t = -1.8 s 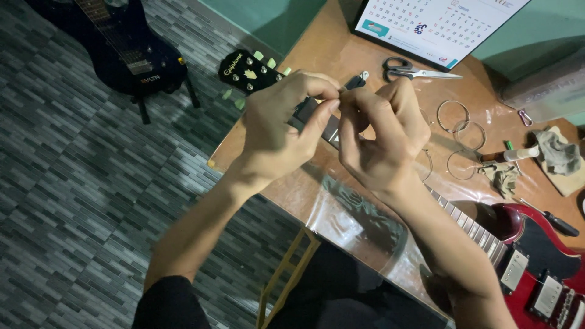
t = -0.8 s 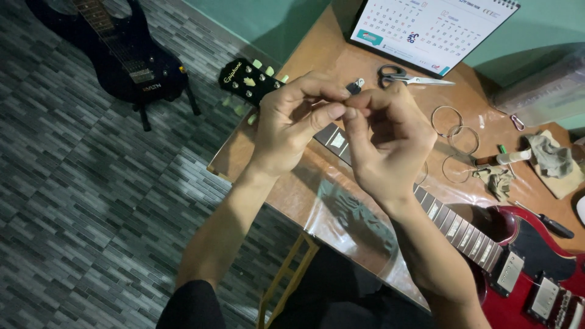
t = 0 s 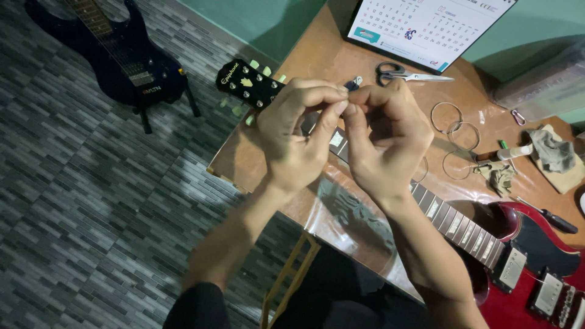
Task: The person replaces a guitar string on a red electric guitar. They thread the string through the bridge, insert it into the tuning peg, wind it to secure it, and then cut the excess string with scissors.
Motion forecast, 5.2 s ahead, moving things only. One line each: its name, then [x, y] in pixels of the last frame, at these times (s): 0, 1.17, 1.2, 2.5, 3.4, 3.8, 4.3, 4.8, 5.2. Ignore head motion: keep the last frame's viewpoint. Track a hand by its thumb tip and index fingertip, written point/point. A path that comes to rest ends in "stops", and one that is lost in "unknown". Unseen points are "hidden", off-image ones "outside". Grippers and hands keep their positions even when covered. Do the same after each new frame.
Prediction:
thin metal guitar string: [348, 100] [355, 106] [355, 106] [373, 123] [373, 123] [377, 125] [365, 121] [361, 119] [360, 121]
left hand: [340, 101]/[342, 96] [352, 112]/[358, 96] [352, 111]/[358, 97] [366, 128]/[364, 120] [365, 129]/[365, 101] [370, 127]/[369, 113] [359, 117]/[361, 105] [355, 114]/[358, 104] [356, 117]/[356, 108]
right hand: [348, 99]/[350, 105] [352, 113]/[368, 132] [354, 113]/[367, 133] [376, 121]/[377, 134] [385, 122]/[388, 129] [378, 121]/[380, 128] [372, 122]/[368, 124] [366, 124]/[362, 123] [369, 120]/[362, 124]

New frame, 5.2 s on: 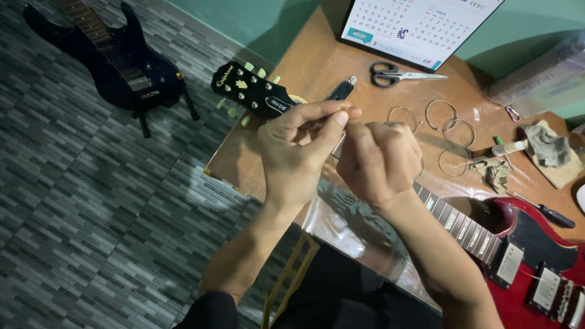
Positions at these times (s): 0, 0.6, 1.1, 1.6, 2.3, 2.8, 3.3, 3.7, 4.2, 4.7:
thin metal guitar string: [348, 120] [353, 120] [354, 118] [350, 118] [354, 108] [289, 94] [281, 88] stops
left hand: [344, 116]/[344, 107] [348, 117]/[347, 108] [352, 115]/[351, 103] [348, 113]/[349, 102] [321, 104]/[329, 82] [255, 94]/[256, 81] [267, 98]/[269, 86] stops
right hand: [357, 118]/[350, 122] [361, 114]/[362, 125] [362, 113]/[357, 123] [355, 116]/[355, 123] [364, 105]/[361, 110] [296, 96]/[294, 95] [285, 87]/[283, 88] stops

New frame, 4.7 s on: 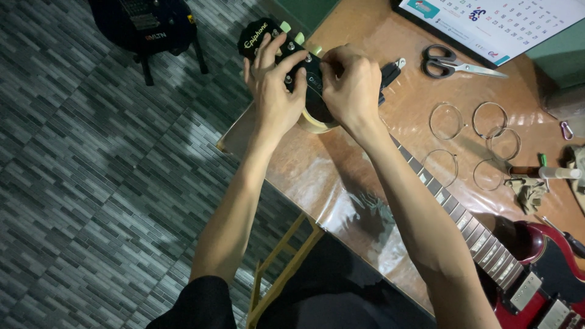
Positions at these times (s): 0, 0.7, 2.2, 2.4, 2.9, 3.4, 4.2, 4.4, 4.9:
thin metal guitar string: [321, 64] [318, 62] [343, 84] [345, 87] [350, 95] [341, 81] [330, 76] [331, 76] [334, 82]
left hand: [303, 73]/[309, 57] [301, 70]/[301, 46] [302, 60]/[304, 58] stops
right hand: [328, 66]/[324, 63] [327, 66]/[323, 67] [366, 98]/[371, 113] [372, 108]/[365, 113] [380, 127]/[378, 126] [355, 88]/[354, 93] [337, 81]/[345, 94] [345, 86]/[346, 90] [353, 101]/[354, 96]

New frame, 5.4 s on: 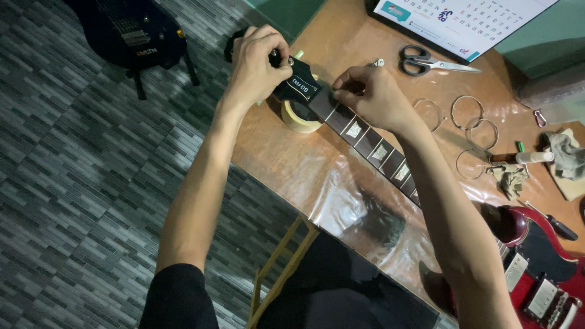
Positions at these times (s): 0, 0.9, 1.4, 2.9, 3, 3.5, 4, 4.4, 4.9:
thin metal guitar string: [317, 81] [304, 72] [303, 69] [303, 67] [304, 71] [312, 82] stops
left hand: [285, 62]/[284, 61] [285, 63]/[293, 51] [293, 64]/[294, 57] [286, 69]/[284, 53] [277, 69]/[284, 54] [278, 64]/[284, 56] [272, 67]/[282, 57] [288, 61]/[280, 54] [280, 57]/[276, 52]
right hand: [337, 93]/[336, 94] [314, 77]/[315, 77] [313, 75]/[318, 77] [312, 61]/[315, 65] [317, 41]/[318, 50] [296, 56]/[292, 52] [293, 52]/[293, 57] [297, 61]/[293, 57] [298, 60]/[292, 58]

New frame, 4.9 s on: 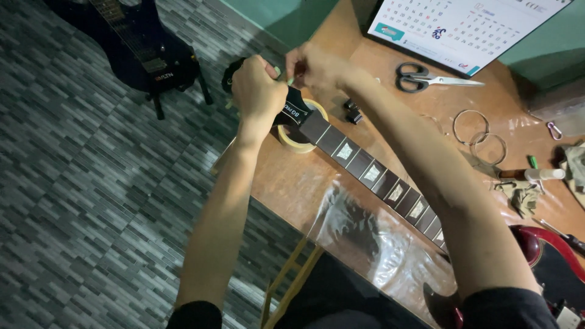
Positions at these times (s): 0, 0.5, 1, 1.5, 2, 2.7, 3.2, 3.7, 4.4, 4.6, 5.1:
black string winder: [354, 110] [354, 110] [354, 110] [339, 89] [301, 62] [293, 66] [301, 83] [301, 67] [295, 63] [293, 54] [279, 55]
left hand: [276, 83]/[272, 79] [288, 86]/[270, 80] [286, 84]/[272, 80] [277, 84]/[273, 81] [281, 86]/[271, 84] stops
right hand: [296, 84]/[289, 83] [293, 84]/[290, 81] [307, 84]/[292, 80] [349, 85]/[350, 80] [325, 56]/[311, 50] [303, 65]/[296, 69] [321, 96]/[318, 86] [311, 53]/[309, 49] [305, 71]/[300, 74] [305, 67]/[308, 69] [294, 49]/[286, 39]

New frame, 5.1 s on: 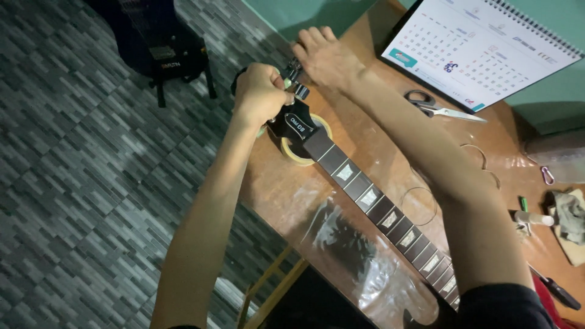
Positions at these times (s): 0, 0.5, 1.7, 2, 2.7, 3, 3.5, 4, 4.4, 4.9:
black string winder: [295, 73] [313, 92] [306, 88] [312, 89] [313, 91] [314, 98] [312, 95] [306, 93] [301, 86] [302, 85]
left hand: [292, 100]/[278, 95] [287, 98]/[287, 93] [291, 98]/[292, 94] [290, 99]/[290, 92] [291, 99]/[291, 95] [291, 100]/[291, 96] [289, 109]/[295, 105] [287, 102]/[294, 98] [284, 103]/[293, 101] [295, 92]/[292, 88]
right hand: [308, 63]/[300, 52] [326, 99]/[327, 83] [314, 87]/[314, 76] [324, 87]/[327, 78] [325, 90]/[329, 82] [322, 103]/[326, 92] [325, 96]/[326, 89] [315, 96]/[317, 85] [311, 75]/[311, 72] [313, 72]/[311, 69]

